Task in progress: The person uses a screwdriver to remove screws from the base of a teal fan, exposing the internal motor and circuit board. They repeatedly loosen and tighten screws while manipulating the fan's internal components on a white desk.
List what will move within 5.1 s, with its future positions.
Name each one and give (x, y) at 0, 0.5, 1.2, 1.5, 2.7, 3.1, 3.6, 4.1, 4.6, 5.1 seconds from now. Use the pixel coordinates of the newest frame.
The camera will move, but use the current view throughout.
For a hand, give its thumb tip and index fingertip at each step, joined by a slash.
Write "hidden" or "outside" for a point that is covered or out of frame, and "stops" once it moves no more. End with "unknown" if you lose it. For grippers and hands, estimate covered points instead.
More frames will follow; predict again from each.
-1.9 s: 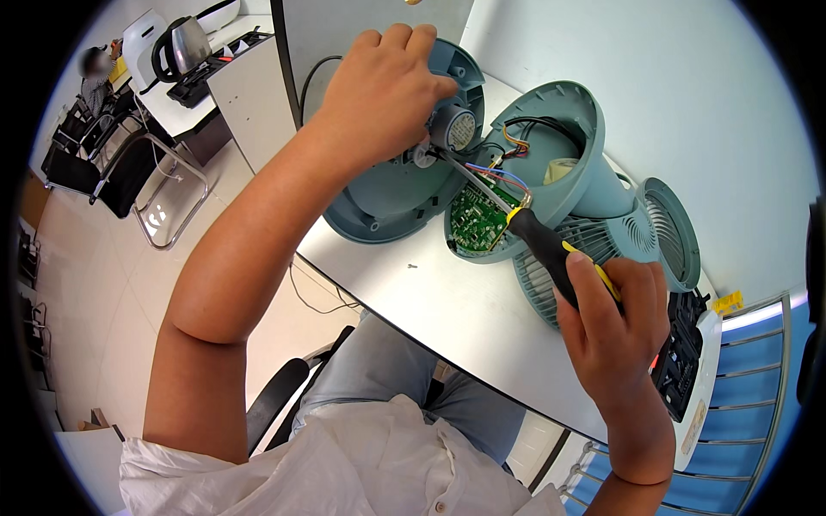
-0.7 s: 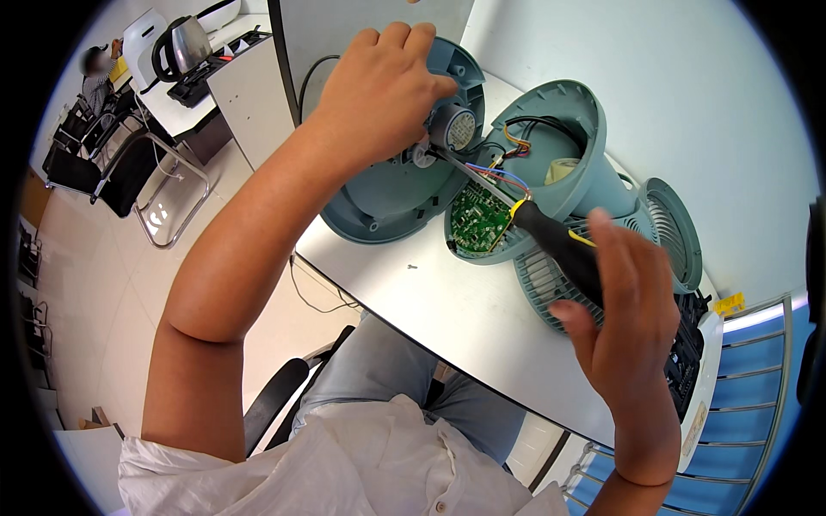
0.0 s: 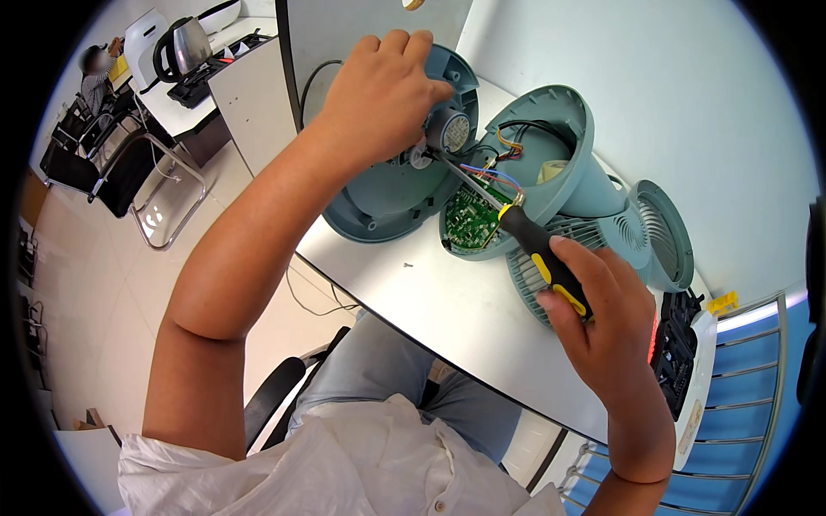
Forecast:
black and yellow screwdriver: (512, 218) (514, 222) (512, 212) (515, 206) (525, 199) (524, 203) (520, 213) (521, 212) (522, 214) (526, 379)
left hand: (405, 133)/(438, 95) (413, 125)/(439, 95) (400, 134)/(445, 89) (400, 130)/(446, 87) (412, 140)/(444, 90) (415, 136)/(443, 89) (418, 132)/(443, 89) (419, 120)/(442, 87) (424, 116)/(442, 86) (432, 117)/(462, 90)
right hand: (541, 299)/(554, 243) (546, 297)/(556, 251) (545, 283)/(548, 248) (552, 274)/(547, 240) (580, 253)/(575, 209) (568, 259)/(559, 212) (556, 271)/(543, 246) (556, 273)/(545, 251) (556, 268)/(543, 237) (537, 415)/(555, 387)

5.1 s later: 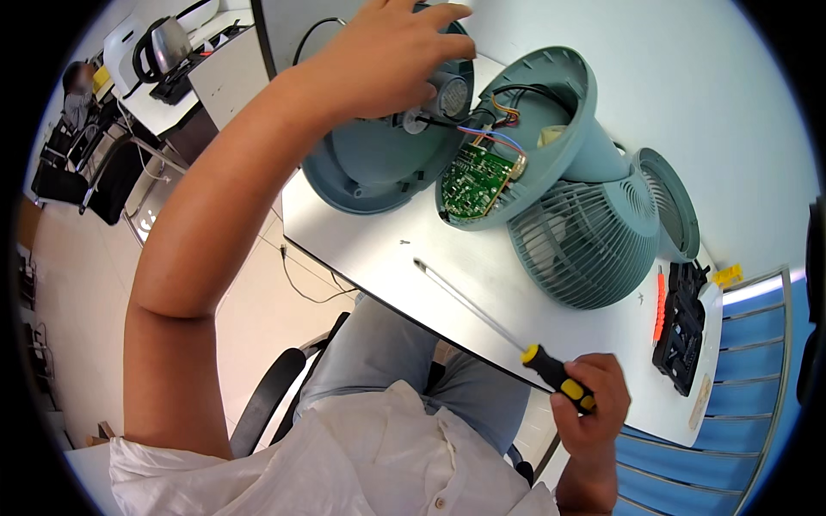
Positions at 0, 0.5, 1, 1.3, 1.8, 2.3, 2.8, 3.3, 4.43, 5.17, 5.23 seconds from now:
black and yellow screwdriver: (536, 357) (535, 360) (524, 338) (531, 321) (536, 316) stops
teal fan base plate with motor: (385, 126) (391, 113) (378, 113) (382, 113) (369, 101) (366, 100) (367, 98) (367, 104) (366, 106) (373, 121) (372, 120)
left hand: (419, 83)/(449, 54) (401, 87)/(450, 62) (362, 78)/(427, 55) (368, 70)/(439, 54) (378, 73)/(424, 40) (388, 75)/(433, 56) (389, 71)/(439, 56) (387, 79)/(440, 65) (383, 80)/(429, 56) (391, 92)/(424, 64) (391, 94)/(422, 67)
right hand: (550, 396)/(567, 365) (538, 391)/(555, 372) (535, 370)/(543, 346) (542, 350)/(554, 330) (399, 305)/(407, 244) (386, 110)/(410, 109) (382, 106)/(409, 108) (383, 116)/(408, 114) (385, 116)/(408, 113) (386, 120)/(414, 119) (387, 120)/(414, 118)

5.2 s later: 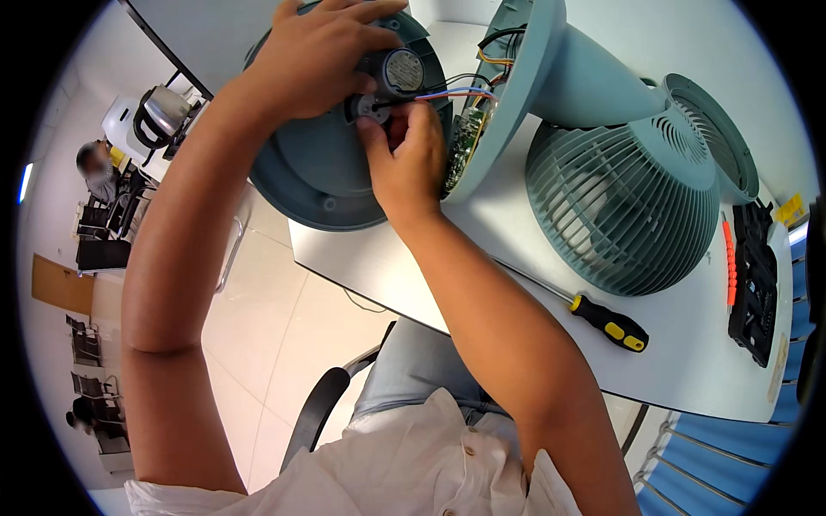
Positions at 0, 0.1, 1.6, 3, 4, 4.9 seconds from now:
black and yellow screwdriver: (581, 304) (581, 304) (581, 304) (581, 304) (579, 289) (499, 180)
teal fan base plate with motor: (343, 125) (342, 125) (392, 87) (388, 60) (396, 67) (399, 67)
left hand: (350, 90)/(377, 50) (350, 92)/(376, 53) (419, 241)/(463, 229) (344, 67)/(361, 31) (378, 47)/(395, 23) (392, 26)/(397, 14)
right hand: (357, 120)/(387, 109) (359, 119)/(387, 109) (413, 134)/(400, 109) (376, 283)/(375, 202) (598, 356)/(620, 291) (514, 256)/(532, 194)

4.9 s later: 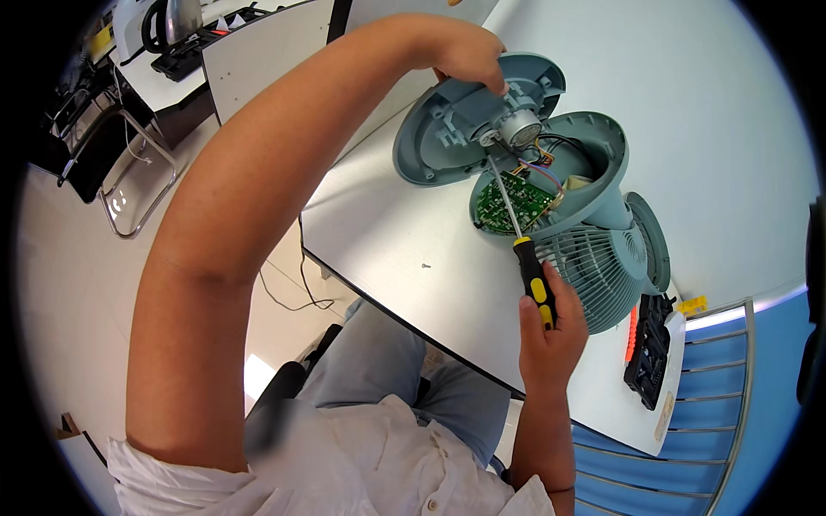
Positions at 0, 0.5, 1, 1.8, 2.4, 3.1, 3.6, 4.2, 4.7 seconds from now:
black and yellow screwdriver: (524, 246) (583, 223) (593, 218) (575, 213) (572, 216) (575, 207) stops
teal fan base plate with motor: (475, 120) (479, 130) (475, 134) (464, 129) stops
left hand: (500, 92)/(495, 74) (509, 101)/(490, 101) (502, 99)/(487, 106) (470, 92)/(469, 91) (467, 91)/(471, 87) (463, 91)/(466, 84) stops
right hand: (522, 300)/(544, 264) (601, 285)/(604, 233) (618, 275)/(615, 225) (601, 269)/(600, 219) (592, 269)/(596, 221) (594, 252)/(609, 226) (594, 249)/(606, 217) (594, 249)/(609, 216) (599, 258)/(610, 225)

